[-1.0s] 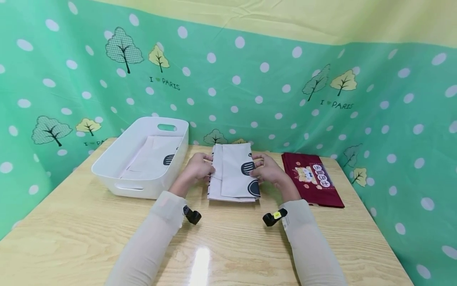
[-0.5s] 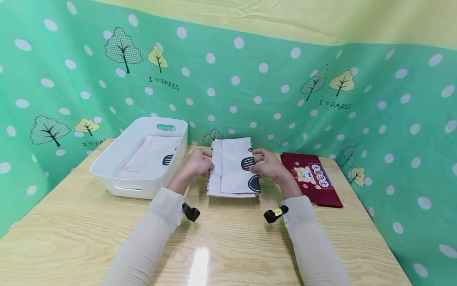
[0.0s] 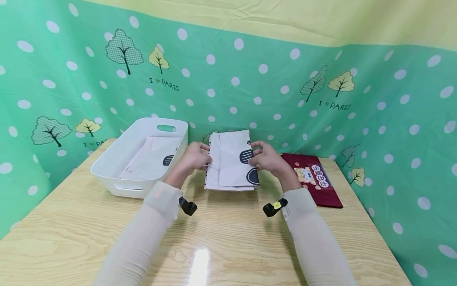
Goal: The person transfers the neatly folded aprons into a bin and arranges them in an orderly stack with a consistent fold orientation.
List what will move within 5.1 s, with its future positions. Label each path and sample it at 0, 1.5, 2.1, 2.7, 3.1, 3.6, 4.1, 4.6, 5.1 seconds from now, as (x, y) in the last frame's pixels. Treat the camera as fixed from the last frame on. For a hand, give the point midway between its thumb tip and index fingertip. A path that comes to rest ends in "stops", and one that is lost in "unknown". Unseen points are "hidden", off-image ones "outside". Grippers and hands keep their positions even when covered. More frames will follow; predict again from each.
folded white apron with black print: (231, 160) (217, 145) (204, 147) (190, 144) (180, 143) (167, 139) (158, 138) (153, 140) (149, 144)
left hand: (207, 155) (191, 137) (179, 137) (167, 133) (158, 133) (146, 130) (134, 130) (127, 131) (124, 133)
right hand: (247, 154) (235, 137) (224, 138) (212, 134) (203, 134) (191, 131) (181, 131) (173, 135) (170, 138)

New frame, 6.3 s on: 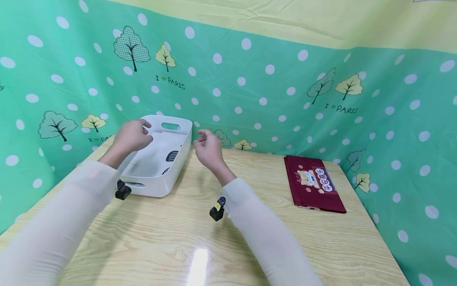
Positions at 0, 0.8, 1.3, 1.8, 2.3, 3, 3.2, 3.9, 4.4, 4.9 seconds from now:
left hand: (144, 132) (177, 133) (200, 143) (213, 151) (224, 158) (234, 161) (236, 161) (242, 163) (251, 167) (260, 169)
right hand: (192, 135) (223, 140) (246, 146) (262, 153) (274, 155) (303, 153) (308, 159) (311, 181) (308, 183) (304, 183)

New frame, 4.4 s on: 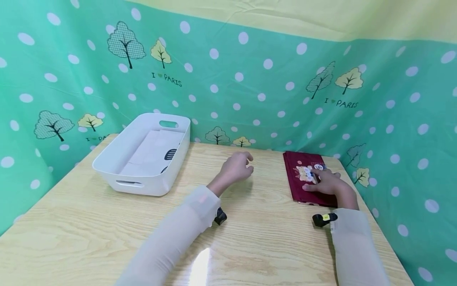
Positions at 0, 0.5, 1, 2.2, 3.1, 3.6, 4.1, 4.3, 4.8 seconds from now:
folded maroon apron with cartoon print: (311, 177) (308, 176) (300, 176) (289, 175) stops
left hand: (250, 164) (260, 167) (267, 168) (267, 173) (269, 173) (270, 174) (273, 173) stops
right hand: (307, 179) (303, 179) (294, 179) (283, 180) (309, 169) (308, 176) stops

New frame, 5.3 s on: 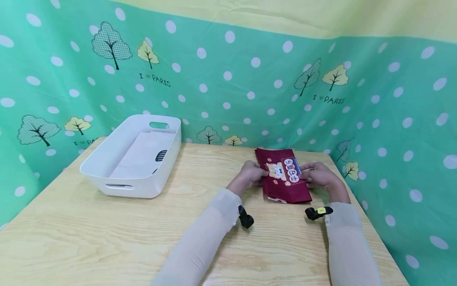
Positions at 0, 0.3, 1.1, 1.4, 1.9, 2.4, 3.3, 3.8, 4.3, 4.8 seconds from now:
folded maroon apron with cartoon print: (282, 174) (282, 172) (280, 165) (278, 161) (277, 156) (274, 153) (263, 152) (253, 153) (243, 152) (230, 153)
left hand: (266, 173) (265, 172) (261, 163) (259, 158) (258, 150) (255, 147) (241, 147) (230, 147) (220, 148) (206, 148)
right hand: (298, 172) (298, 171) (295, 163) (294, 159) (295, 154) (292, 151) (281, 152) (273, 152) (264, 152) (252, 154)

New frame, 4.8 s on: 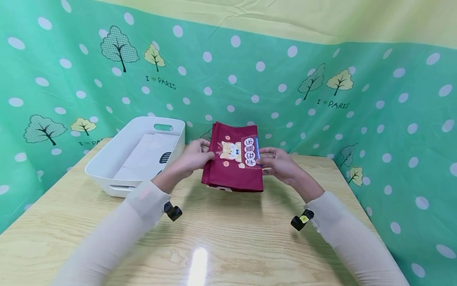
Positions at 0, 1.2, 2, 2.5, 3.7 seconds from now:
folded maroon apron with cartoon print: (234, 156) (203, 151) (184, 148) (172, 144) (151, 139)
left hand: (210, 150) (177, 148) (159, 145) (146, 141) (125, 137)
right hand: (256, 157) (227, 152) (207, 147) (196, 142) (173, 138)

